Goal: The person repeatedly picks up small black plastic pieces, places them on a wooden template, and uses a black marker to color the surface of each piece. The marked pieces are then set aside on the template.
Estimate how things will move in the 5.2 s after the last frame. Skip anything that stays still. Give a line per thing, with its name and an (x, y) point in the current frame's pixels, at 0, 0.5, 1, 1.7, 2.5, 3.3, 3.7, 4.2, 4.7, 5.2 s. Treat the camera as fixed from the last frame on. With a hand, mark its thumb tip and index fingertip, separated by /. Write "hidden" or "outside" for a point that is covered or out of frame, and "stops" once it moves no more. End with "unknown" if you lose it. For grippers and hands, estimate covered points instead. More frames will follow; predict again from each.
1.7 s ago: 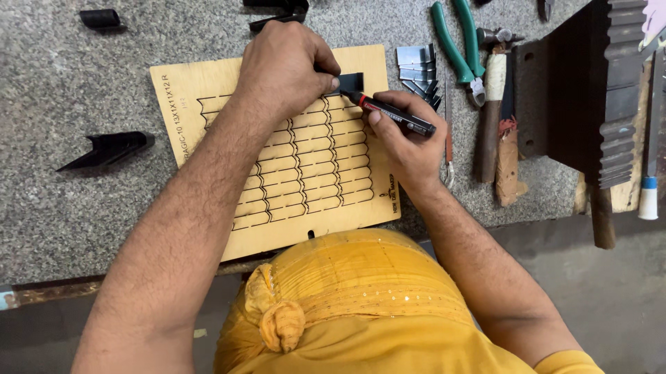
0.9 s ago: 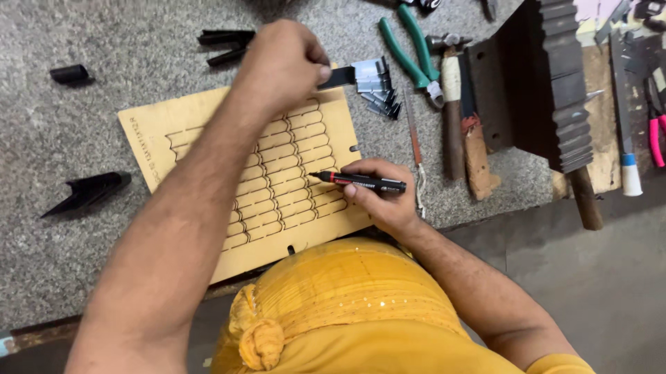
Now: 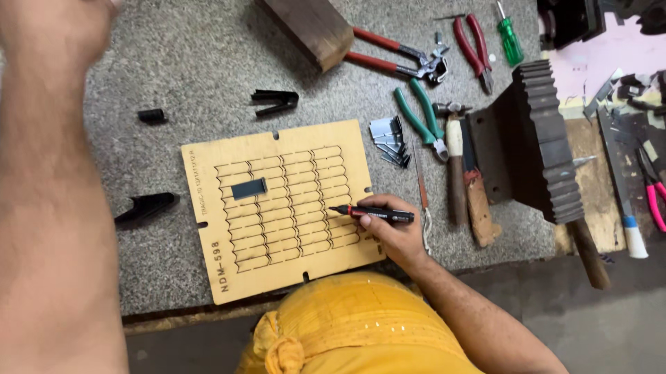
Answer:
black permanent marker: (373, 213) (379, 212) (383, 222) (381, 215) (379, 213) (378, 211) (381, 210) (381, 210) (382, 201) (367, 184)
dark bent strip: (249, 188) (249, 188) (249, 188) (249, 188) (254, 194) (329, 161) stops
right hand: (364, 216)/(362, 202) (373, 218)/(369, 206) (378, 227)/(373, 216) (374, 220)/(369, 207) (373, 218)/(370, 204) (372, 217)/(369, 203) (375, 215)/(371, 203) (376, 215)/(372, 202) (372, 205)/(373, 191) (356, 188)/(359, 174)

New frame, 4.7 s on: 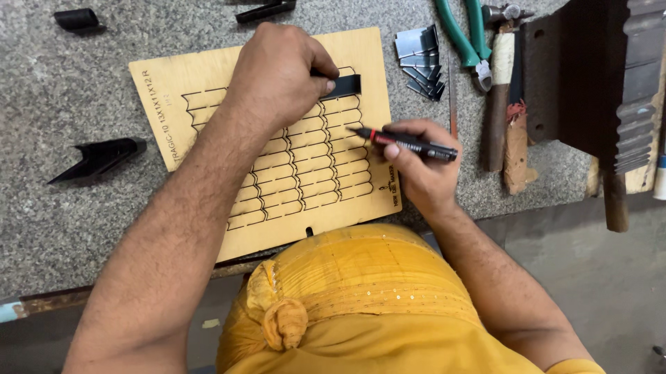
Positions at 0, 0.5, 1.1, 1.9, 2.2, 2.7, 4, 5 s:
black permanent marker: (404, 142) (386, 120) (388, 119) (402, 135) (386, 165) (390, 160) (390, 155) (392, 148)
dark bent strip: (340, 87) (338, 89) (340, 87) (340, 86) (392, 48) hidden hidden hidden
bunch of black bent strips: (99, 157) (99, 157) (99, 157) (99, 157) (99, 157) (99, 157) (88, 152) (27, 167)
left hand: (328, 84)/(332, 69) (328, 86)/(330, 71) (329, 86)/(331, 71) (332, 84)/(333, 69) (378, 46)/(378, 37) (285, 41)/(281, 6) (96, 170)/(69, 150) (29, 183)/(16, 171)
right hand: (390, 147)/(392, 129) (371, 125)/(376, 106) (374, 122)/(377, 105) (385, 142)/(387, 125) (375, 172)/(375, 155) (377, 166)/(377, 148) (380, 160)/(377, 143) (382, 154)/(380, 137)

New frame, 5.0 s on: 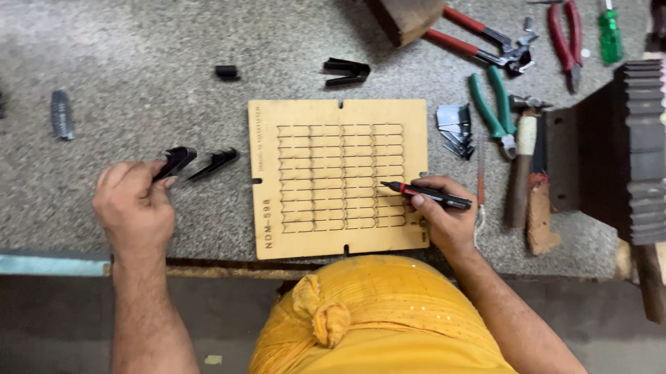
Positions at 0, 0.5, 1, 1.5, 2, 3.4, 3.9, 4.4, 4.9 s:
black permanent marker: (427, 194) (427, 198) (439, 197) (469, 196) (435, 164) (434, 156) stops
bunch of black bent strips: (173, 164) (323, 144) stops
left hand: (168, 175)/(166, 166) (312, 156)/(309, 141) (315, 178)/(313, 171) (379, 187)/(379, 176) (382, 170)/(385, 161) (380, 170)/(381, 169) stops
right hand: (418, 197)/(418, 185) (418, 200)/(418, 187) (432, 201)/(429, 188) (466, 199)/(461, 181) (410, 177)/(418, 156) (407, 171)/(415, 149) stops

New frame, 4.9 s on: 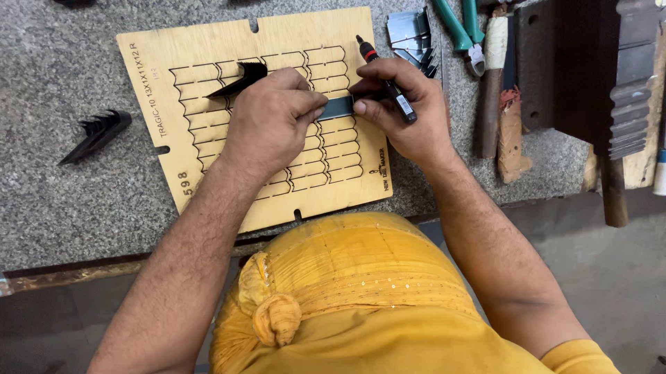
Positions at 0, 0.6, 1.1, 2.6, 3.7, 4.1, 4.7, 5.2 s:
black permanent marker: (386, 80) (386, 80) (388, 79) (388, 107) (392, 88) (456, 14) (434, 75) (405, 103)
dark bent strip: (334, 107) (334, 108) (336, 106) (335, 106) (342, 100) (406, 28) hidden hidden
left hand: (323, 109)/(324, 104) (323, 109)/(324, 104) (328, 113)/(324, 106) (326, 113)/(324, 108) (318, 114)/(318, 99) (193, 86)/(180, 70) (224, 95)/(215, 83) (227, 129)/(227, 119)
right hand: (355, 107)/(362, 73) (355, 107)/(362, 73) (356, 107)/(363, 73) (370, 109)/(368, 103) (365, 108)/(370, 80) (423, 38)/outside (400, 88)/(417, 60) (375, 114)/(385, 92)

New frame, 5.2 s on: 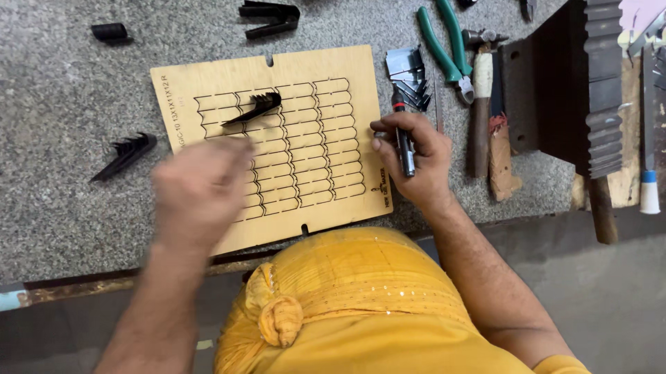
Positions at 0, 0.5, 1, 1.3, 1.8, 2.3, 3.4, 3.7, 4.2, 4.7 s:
black permanent marker: (403, 130) (370, 140) (384, 114) (386, 114) (388, 114) (387, 114) (386, 112) (413, 125) (387, 137) (389, 136)
dark bent strip: hidden (315, 153) (339, 131) stops
left hand: (247, 151)/(247, 142) (302, 163)/(299, 145) (322, 141)/(323, 129) (326, 138)/(325, 130) stops
right hand: (376, 140)/(385, 121) (346, 165)/(349, 134) (358, 133)/(360, 113) (360, 133)/(363, 112) (361, 132)/(364, 112) (360, 133)/(364, 112) (362, 132)/(364, 108) (405, 133)/(393, 110) (373, 140)/(368, 130) (373, 139)/(369, 131)

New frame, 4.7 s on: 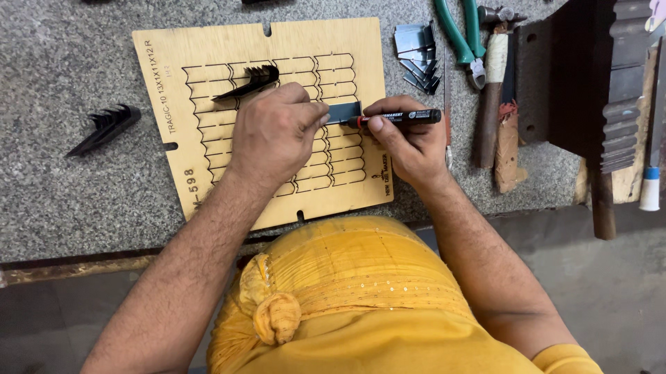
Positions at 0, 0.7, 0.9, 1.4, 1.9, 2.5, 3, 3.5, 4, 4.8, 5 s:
black permanent marker: (393, 118) (415, 106) (410, 97) (428, 81) (477, 32) (415, 94) (420, 100) (393, 101) (393, 90) (396, 83) (396, 83)
bunch of black bent strips: (249, 83) (249, 83) (249, 83) (249, 83) (249, 83) (238, 83) (235, 93) stops
dark bent strip: (342, 111) (342, 111) (341, 110) (375, 83) hidden hidden hidden hidden hidden hidden hidden
dark bent strip: hidden hidden hidden hidden hidden (212, 95) (149, 106) (338, 114) (341, 109) (341, 102) (342, 102)
left hand: (329, 117)/(324, 114) (329, 117)/(324, 114) (330, 118)/(324, 113) (325, 117)/(322, 102) (222, 105)/(209, 89) (204, 102)/(194, 97) (139, 111)/(131, 106) (316, 129)/(319, 118) (326, 122)/(326, 99) (326, 105)/(327, 97) (326, 105)/(326, 98)
right hand: (376, 121)/(372, 112) (402, 110)/(395, 96) (387, 110)/(390, 83) (389, 90)/(400, 62) (434, 50)/(458, 13) (383, 106)/(393, 80) (389, 111)/(399, 87) (365, 119)/(372, 90) (363, 115)/(373, 83) (364, 111)/(377, 75) (364, 113)/(377, 75)

